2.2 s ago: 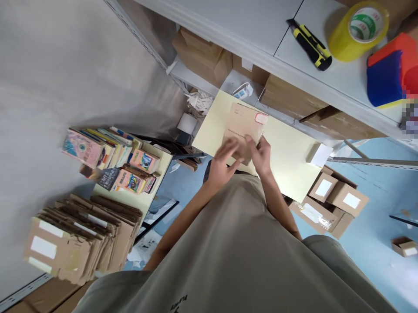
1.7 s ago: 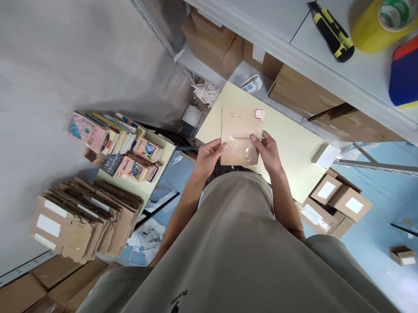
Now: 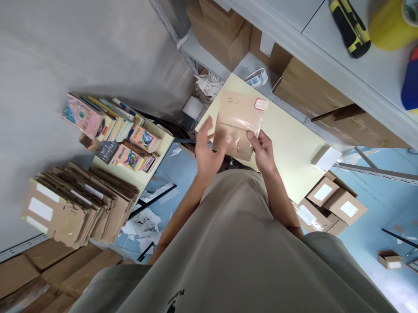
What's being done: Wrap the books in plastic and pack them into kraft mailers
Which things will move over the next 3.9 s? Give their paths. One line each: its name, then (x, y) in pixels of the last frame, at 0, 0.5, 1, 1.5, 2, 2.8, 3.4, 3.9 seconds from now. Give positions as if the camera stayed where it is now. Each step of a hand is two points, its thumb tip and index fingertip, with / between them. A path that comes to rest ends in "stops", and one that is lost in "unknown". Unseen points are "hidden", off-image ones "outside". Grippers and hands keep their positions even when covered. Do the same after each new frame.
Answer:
tan book with colorful semicircles: (239, 124) (232, 131) (233, 134) (236, 144) (233, 138) (230, 139) (243, 121) (249, 129)
left hand: (234, 139)/(222, 122) (222, 136)/(223, 135) (227, 140)/(218, 128) (221, 146)/(215, 144) (218, 147)/(208, 145) (213, 137)/(212, 150) (234, 137)/(241, 133) (240, 137)/(244, 135)
right hand: (249, 131)/(243, 129) (247, 133)/(246, 128) (242, 134)/(239, 132) (245, 144)/(241, 138) (248, 144)/(244, 126) (244, 137)/(249, 147) (241, 127)/(239, 132) (234, 128)/(231, 130)

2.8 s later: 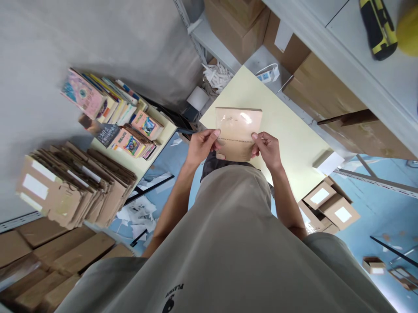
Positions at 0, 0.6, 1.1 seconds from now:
tan book with colorful semicircles: (237, 133) (251, 116) (255, 125)
left hand: (221, 129)/(217, 143) (241, 132)/(248, 129) (246, 133)/(250, 131)
right hand: (252, 132)/(255, 143) (249, 123)/(245, 127) (240, 123)/(236, 125)

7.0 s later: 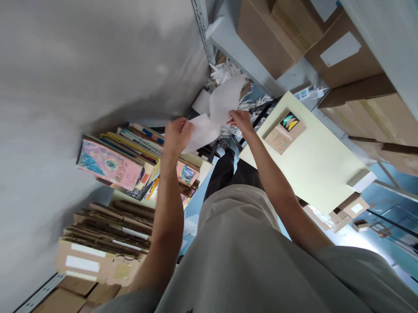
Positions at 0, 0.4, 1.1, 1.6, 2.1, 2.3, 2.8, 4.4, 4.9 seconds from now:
tan book with colorful semicircles: (285, 132) (285, 132) (285, 132) (285, 132) (285, 132) (285, 132) (285, 132) (337, 152) (316, 175)
translucent plastic wrap sheet: (217, 113) (276, 108) (288, 162) (304, 170) (298, 166) (294, 164) (292, 163) (305, 170) (295, 164)
left hand: (189, 124)/(189, 129) (245, 134)/(255, 117) unknown
right hand: (230, 113)/(234, 119) (257, 120)/(253, 133) (325, 149)/(306, 150) (334, 191)/(329, 191) (326, 186)/(326, 190) (323, 187)/(323, 189) (299, 175)/(298, 174) (308, 152)/(289, 154) (327, 183)/(312, 176)

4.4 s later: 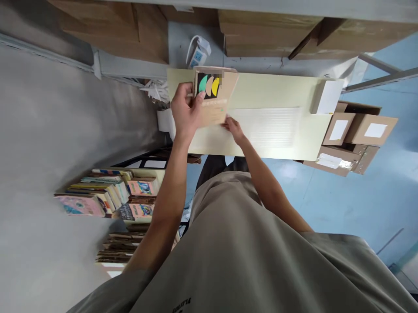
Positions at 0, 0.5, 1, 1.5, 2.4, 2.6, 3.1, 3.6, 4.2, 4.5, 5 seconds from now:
tan book with colorful semicircles: (213, 97) (263, 126) (258, 127) (255, 127) (252, 122) (252, 124) (254, 124) (255, 120) (250, 124) (237, 126) (230, 126)
translucent plastic wrap sheet: (248, 129) (231, 129) (231, 128) (230, 128) (255, 118) (256, 124) (257, 124) (258, 121) (251, 128) (237, 128) (229, 127)
left hand: (204, 93)/(199, 91) (260, 120)/(252, 126) (254, 123)/(250, 126) (249, 126)/(246, 127) (251, 128)/(244, 125) (250, 133)/(241, 123) (250, 130)/(244, 128) (267, 142)/(254, 130) (249, 142)/(249, 137) (235, 141)/(235, 141) unknown
right hand: (226, 111)/(221, 123) (276, 128)/(269, 129) (285, 127)/(285, 129) (267, 132)/(266, 134) (251, 134)/(247, 133) (264, 122)/(262, 120) (259, 108)/(265, 115) (260, 109)/(264, 114) (249, 134)/(245, 124) (240, 126)/(237, 114) (212, 128)/(215, 107)

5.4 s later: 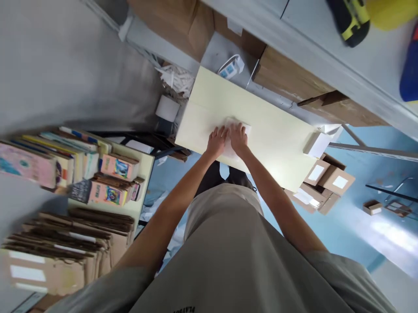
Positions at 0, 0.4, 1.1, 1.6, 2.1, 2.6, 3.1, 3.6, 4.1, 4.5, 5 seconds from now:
yellow and black utility knife: hidden (320, 23) (311, 4) (250, 127) (227, 137) (223, 129) (223, 127) (222, 127) (220, 133) (219, 138) (215, 153)
right hand: (232, 132)/(231, 127) (229, 142)/(230, 127) (321, 12)/outside (248, 131)/(251, 122) (224, 140)/(230, 131) (221, 132)/(227, 122) (222, 132)/(227, 123) (219, 131)/(225, 123) (221, 141)/(223, 130) (219, 148)/(221, 137) (217, 162)/(216, 152)

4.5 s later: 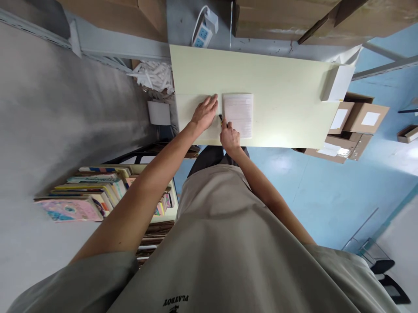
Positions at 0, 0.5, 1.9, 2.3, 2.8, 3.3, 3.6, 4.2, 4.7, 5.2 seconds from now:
tan book with colorful semicircles: (238, 116) (238, 116) (238, 116) (238, 116) (238, 117) (265, 107) (293, 105) (271, 98) (273, 79) (268, 101)
translucent plastic wrap sheet: (238, 116) (238, 116) (238, 116) (238, 116) (238, 117) (263, 107) (290, 105) (268, 98) (273, 79) (271, 101)
yellow and black utility knife: (222, 120) (224, 138) outside outside stops
left hand: (217, 113)/(222, 99) (221, 112)/(222, 99) (225, 96)/(227, 87) (225, 128)/(223, 121) (233, 127)/(228, 119) unknown
right hand: (226, 131)/(223, 118) (229, 145)/(224, 136) outside (253, 110)/(252, 105) (239, 118)/(245, 119) (274, 115)/(261, 108) (309, 116)/(284, 104) (280, 109)/(274, 86) (285, 98)/(265, 113) (313, 95)/(283, 112)

